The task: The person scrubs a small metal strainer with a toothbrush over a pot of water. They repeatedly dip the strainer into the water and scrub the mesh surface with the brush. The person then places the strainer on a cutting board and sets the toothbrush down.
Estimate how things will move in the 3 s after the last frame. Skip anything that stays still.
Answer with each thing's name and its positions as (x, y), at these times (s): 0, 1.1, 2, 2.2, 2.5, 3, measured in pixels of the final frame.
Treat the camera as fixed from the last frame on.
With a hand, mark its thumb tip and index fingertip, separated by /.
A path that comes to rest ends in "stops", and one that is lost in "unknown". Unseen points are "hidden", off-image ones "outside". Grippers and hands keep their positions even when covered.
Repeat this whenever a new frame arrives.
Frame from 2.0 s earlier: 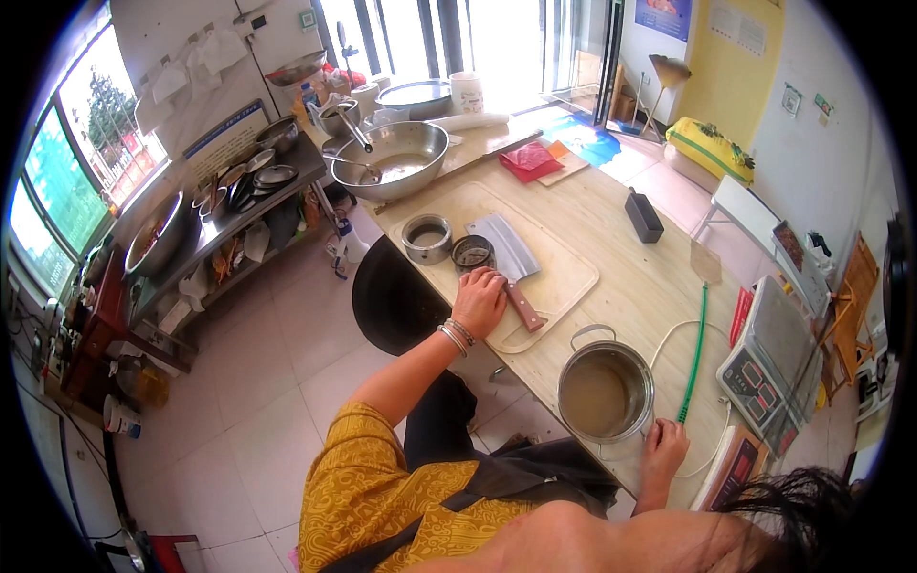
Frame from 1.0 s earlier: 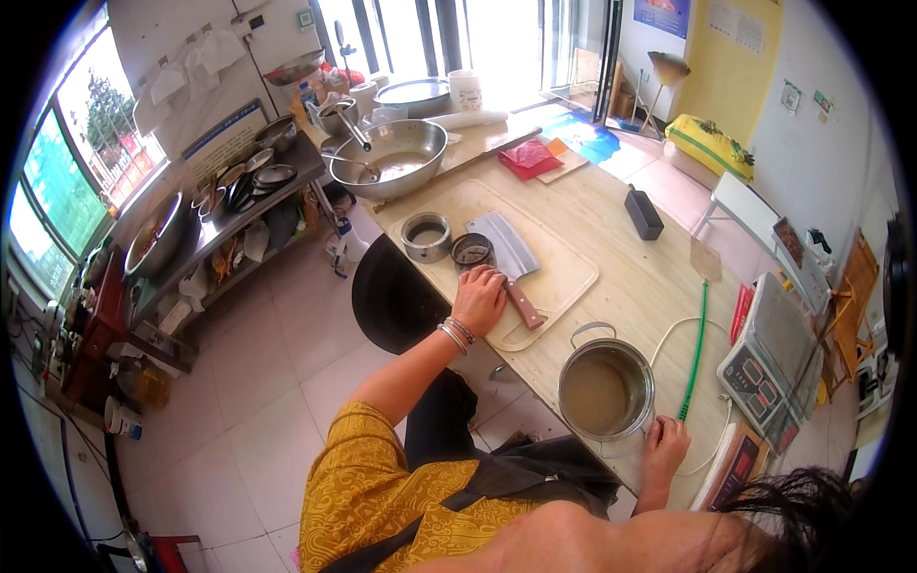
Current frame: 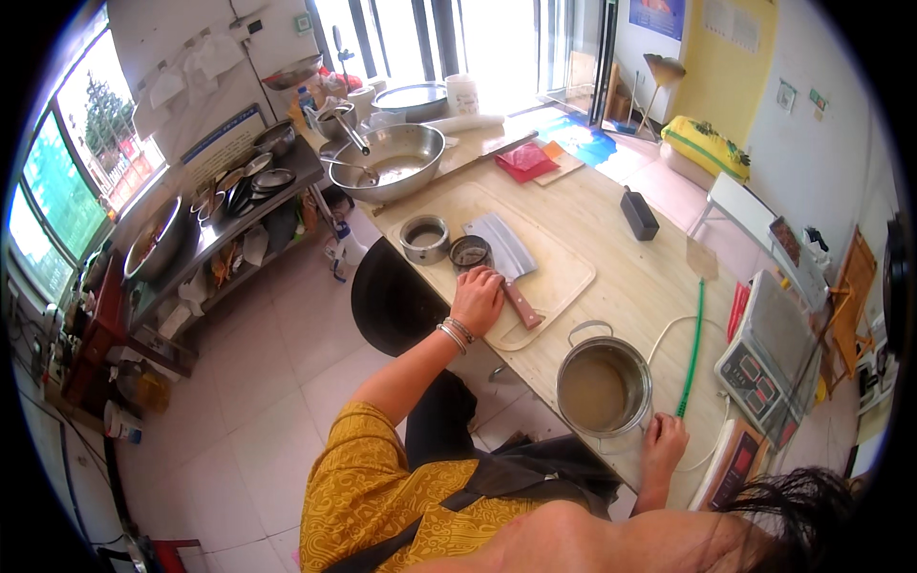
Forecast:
left hand: (500, 293)/(502, 278) (485, 283)/(485, 271) stops
right hand: (655, 422)/(658, 418) (640, 420)/(644, 420) stops

